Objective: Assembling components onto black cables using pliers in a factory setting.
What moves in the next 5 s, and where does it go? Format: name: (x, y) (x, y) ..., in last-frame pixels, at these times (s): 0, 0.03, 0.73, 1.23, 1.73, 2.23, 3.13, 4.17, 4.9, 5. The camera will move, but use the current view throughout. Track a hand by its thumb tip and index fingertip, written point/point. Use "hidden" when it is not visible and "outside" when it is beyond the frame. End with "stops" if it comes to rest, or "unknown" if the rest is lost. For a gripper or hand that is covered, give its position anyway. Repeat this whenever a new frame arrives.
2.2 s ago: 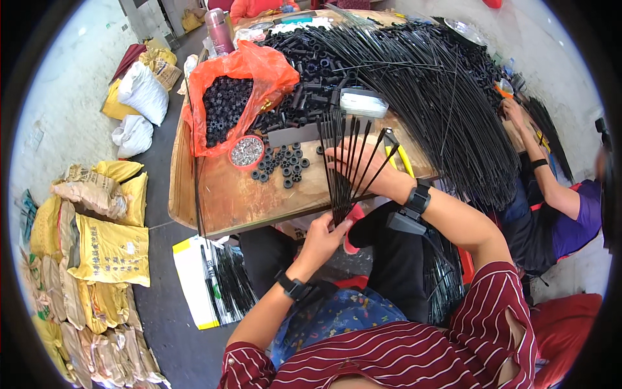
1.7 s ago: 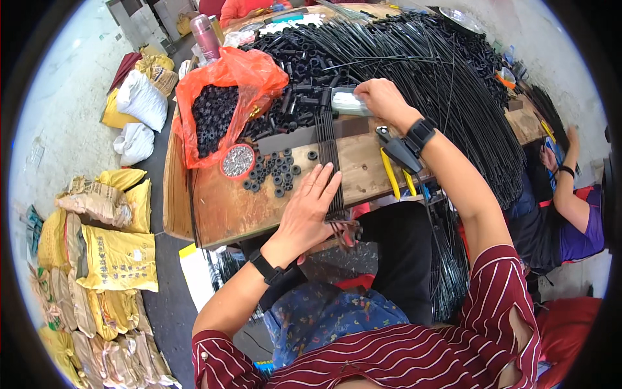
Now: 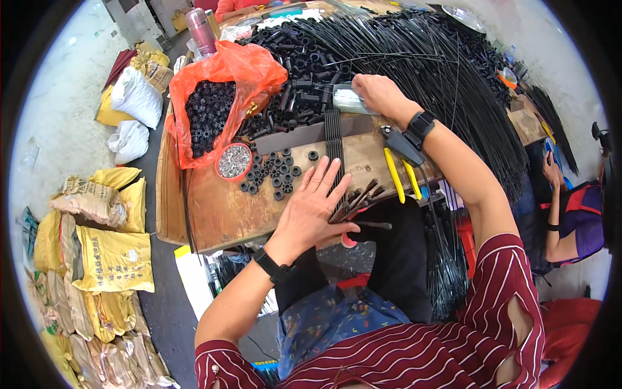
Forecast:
right hand: (360, 87)/(360, 89) (360, 88)/(359, 90) (365, 97)/(364, 95) (358, 110)/(355, 110) (355, 110)/(352, 110) (351, 111)/(347, 110) (347, 110)/(340, 103) (364, 110)/(360, 106) (357, 114)/(349, 108) (358, 114)/(350, 107)

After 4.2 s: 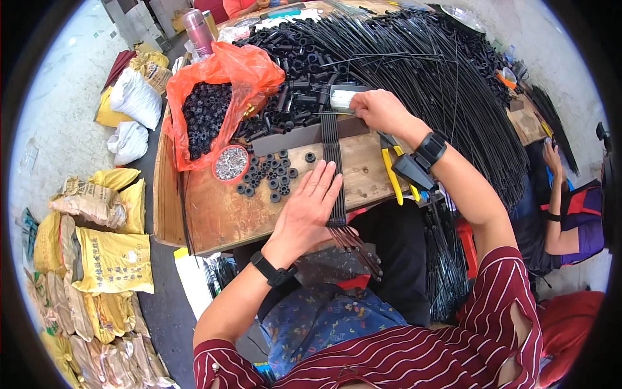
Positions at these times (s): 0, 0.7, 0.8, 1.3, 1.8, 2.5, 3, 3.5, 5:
right hand: (361, 111)/(357, 106) (354, 115)/(346, 108) (355, 115)/(346, 107) (358, 114)/(346, 107) (385, 130)/(376, 125) (369, 115)/(364, 115) (356, 113)/(352, 114) stops

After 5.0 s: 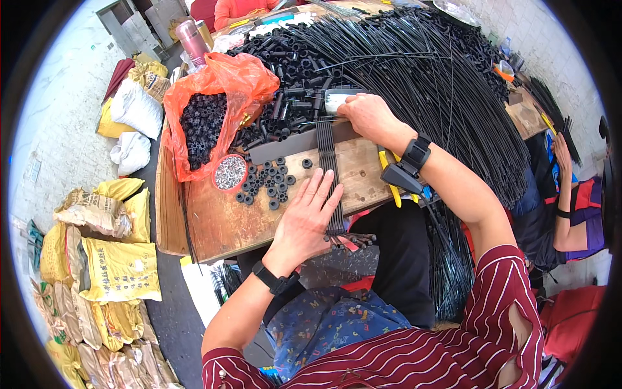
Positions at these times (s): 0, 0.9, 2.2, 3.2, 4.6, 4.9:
bundle of black umbrella ribs: (330, 181) (333, 181) (331, 184) (330, 215) (331, 213) (335, 215)
thin silver wire: hidden hidden hidden (362, 172) (359, 154) (357, 158)
left hand: (352, 240)/(339, 186) (353, 242)/(343, 187) (350, 233)/(340, 180) (342, 188)/(349, 172) (345, 168)/(352, 153) (349, 171)/(357, 153)
right hand: (352, 115)/(346, 115) (339, 115)/(334, 110) (349, 106)/(344, 100) (404, 182)/(392, 168) (412, 163)/(398, 143) (418, 162)/(402, 146)

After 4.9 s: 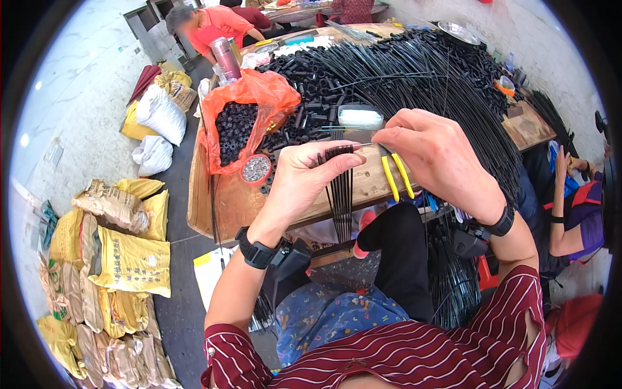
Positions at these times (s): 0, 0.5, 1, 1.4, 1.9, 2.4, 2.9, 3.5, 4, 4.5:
bundle of black umbrella ribs: (340, 192) (342, 193) (345, 191) (325, 179) (246, 174) (303, 227) (350, 286) (328, 225) (398, 145) (340, 221)
thin silver wire: (356, 146) (350, 149) (351, 172) hidden hidden hidden hidden (335, 198) hidden hidden
left hand: (351, 157)/(357, 146) (356, 160)/(364, 153) (353, 217)/(357, 211) (339, 206)/(347, 203) (181, 137)/(200, 134) (220, 175)/(182, 166) (349, 297)/(333, 298) (314, 246)/(312, 262) (390, 170)/(381, 153) (342, 221)/(354, 220)
right hand: (400, 150)/(386, 136) (385, 153)/(373, 142) (371, 135)/(362, 130) (342, 146)/(326, 138) (333, 210)/(335, 210) (355, 266)/(356, 270) (372, 296)/(370, 286) (364, 225)/(343, 218) (422, 142)/(389, 120) (325, 196)/(320, 203)

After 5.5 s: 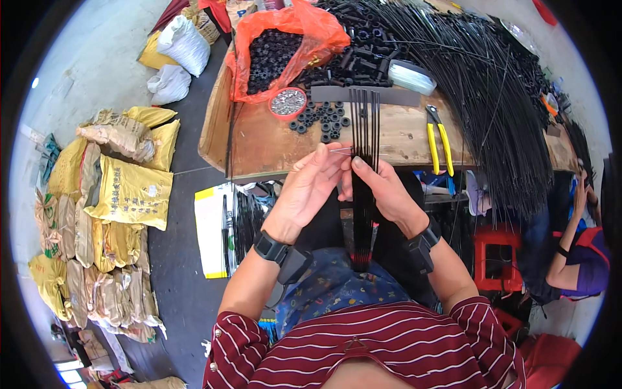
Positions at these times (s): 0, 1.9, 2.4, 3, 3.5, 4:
bundle of black umbrella ribs: (363, 185) (400, 196) (398, 196) (396, 193) (395, 194) (393, 201)
thin silver wire: (343, 150) (384, 156) stops
black plastic umbrella top cap: hidden hidden hidden hidden (375, 73) (349, 109)
left hand: (324, 144)/(345, 143) (371, 76)/(377, 64) (359, 72)/(359, 62) (377, 88)/(372, 80) (375, 79)/(372, 71) (369, 123)/(365, 124)
right hand: (356, 158)/(339, 161) (386, 164)/(374, 175) (383, 168)/(371, 178) (384, 165)/(372, 174) (385, 167)/(373, 176) (382, 174)/(369, 175)

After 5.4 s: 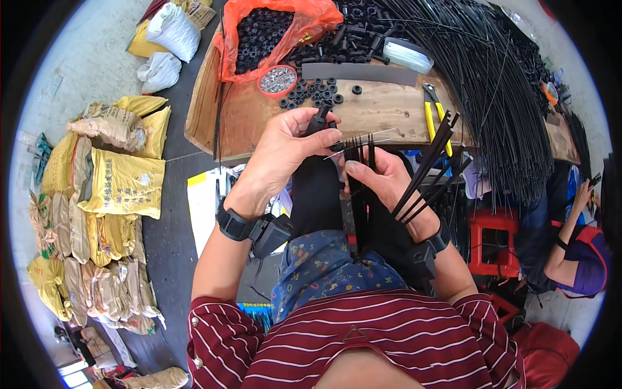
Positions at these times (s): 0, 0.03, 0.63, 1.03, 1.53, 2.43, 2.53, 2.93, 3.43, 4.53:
bundle of black umbrella ribs: (364, 199) (365, 199) (365, 200) (366, 198) (364, 199) (357, 198) (357, 198) (355, 198) (348, 200) (355, 209)
black plastic umbrella top cap: (317, 122) (318, 121) (324, 121) (319, 140) (316, 146) (310, 141) (307, 141) (304, 145) (299, 145) (307, 126)
black plastic runner sleeve: (333, 133) (334, 133) (338, 134) (340, 135) (339, 137) (338, 132) (336, 133) (336, 135) (332, 140) (330, 149)
left hand: (335, 134)/(337, 120) (336, 134)/(338, 120) (341, 136)/(341, 122) (336, 154)/(340, 131) (342, 155)/(338, 136) (336, 148)/(334, 131) (335, 148)/(334, 132) (328, 151)/(330, 134) (319, 159)/(326, 141) (318, 116)/(340, 120)
right hand: (350, 162)/(340, 161) (350, 162)/(340, 161) (351, 164)/(342, 163) (351, 158)/(347, 160) (349, 163)/(347, 159) (347, 159)/(349, 162) (346, 157)/(346, 160) (345, 159)/(342, 162) (341, 166)/(335, 168) (348, 170)/(329, 172)

